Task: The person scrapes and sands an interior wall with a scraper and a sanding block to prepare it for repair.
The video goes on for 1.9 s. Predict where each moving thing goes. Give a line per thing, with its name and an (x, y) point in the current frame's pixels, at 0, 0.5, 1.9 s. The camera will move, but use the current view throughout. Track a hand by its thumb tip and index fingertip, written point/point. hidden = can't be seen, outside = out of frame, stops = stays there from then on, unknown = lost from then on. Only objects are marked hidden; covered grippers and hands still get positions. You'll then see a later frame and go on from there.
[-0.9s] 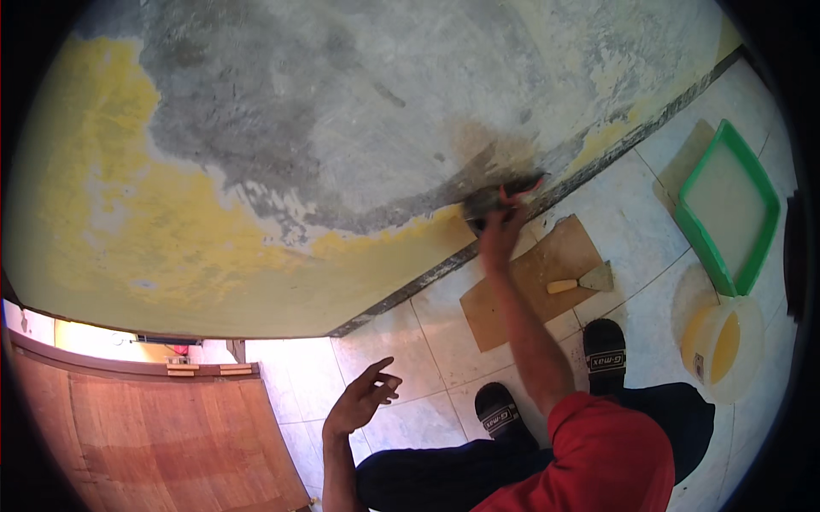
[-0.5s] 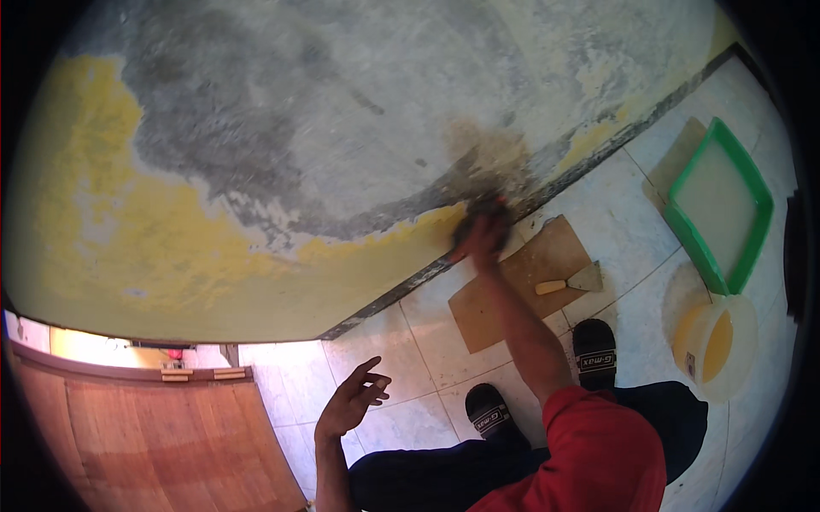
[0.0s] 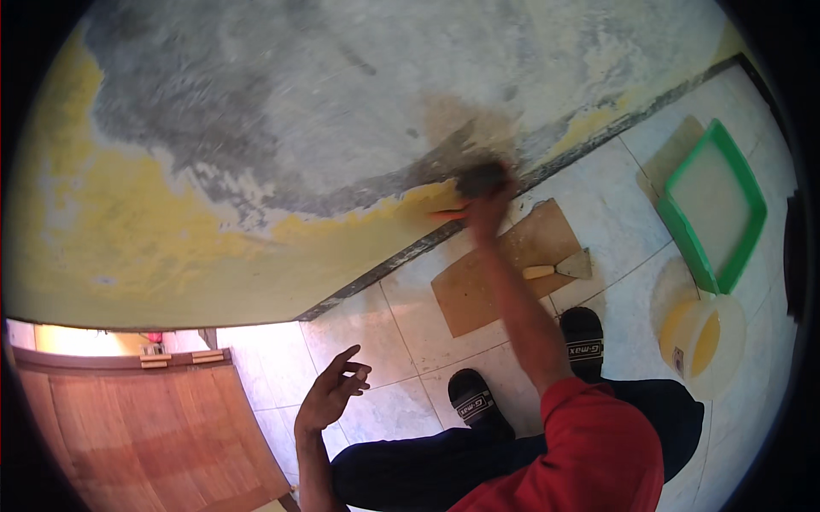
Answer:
dark cloth with orange trim: (479, 186) (436, 214) (477, 198)
right hand: (480, 181)/(485, 170) (445, 212)/(450, 207) (446, 186)/(445, 177)

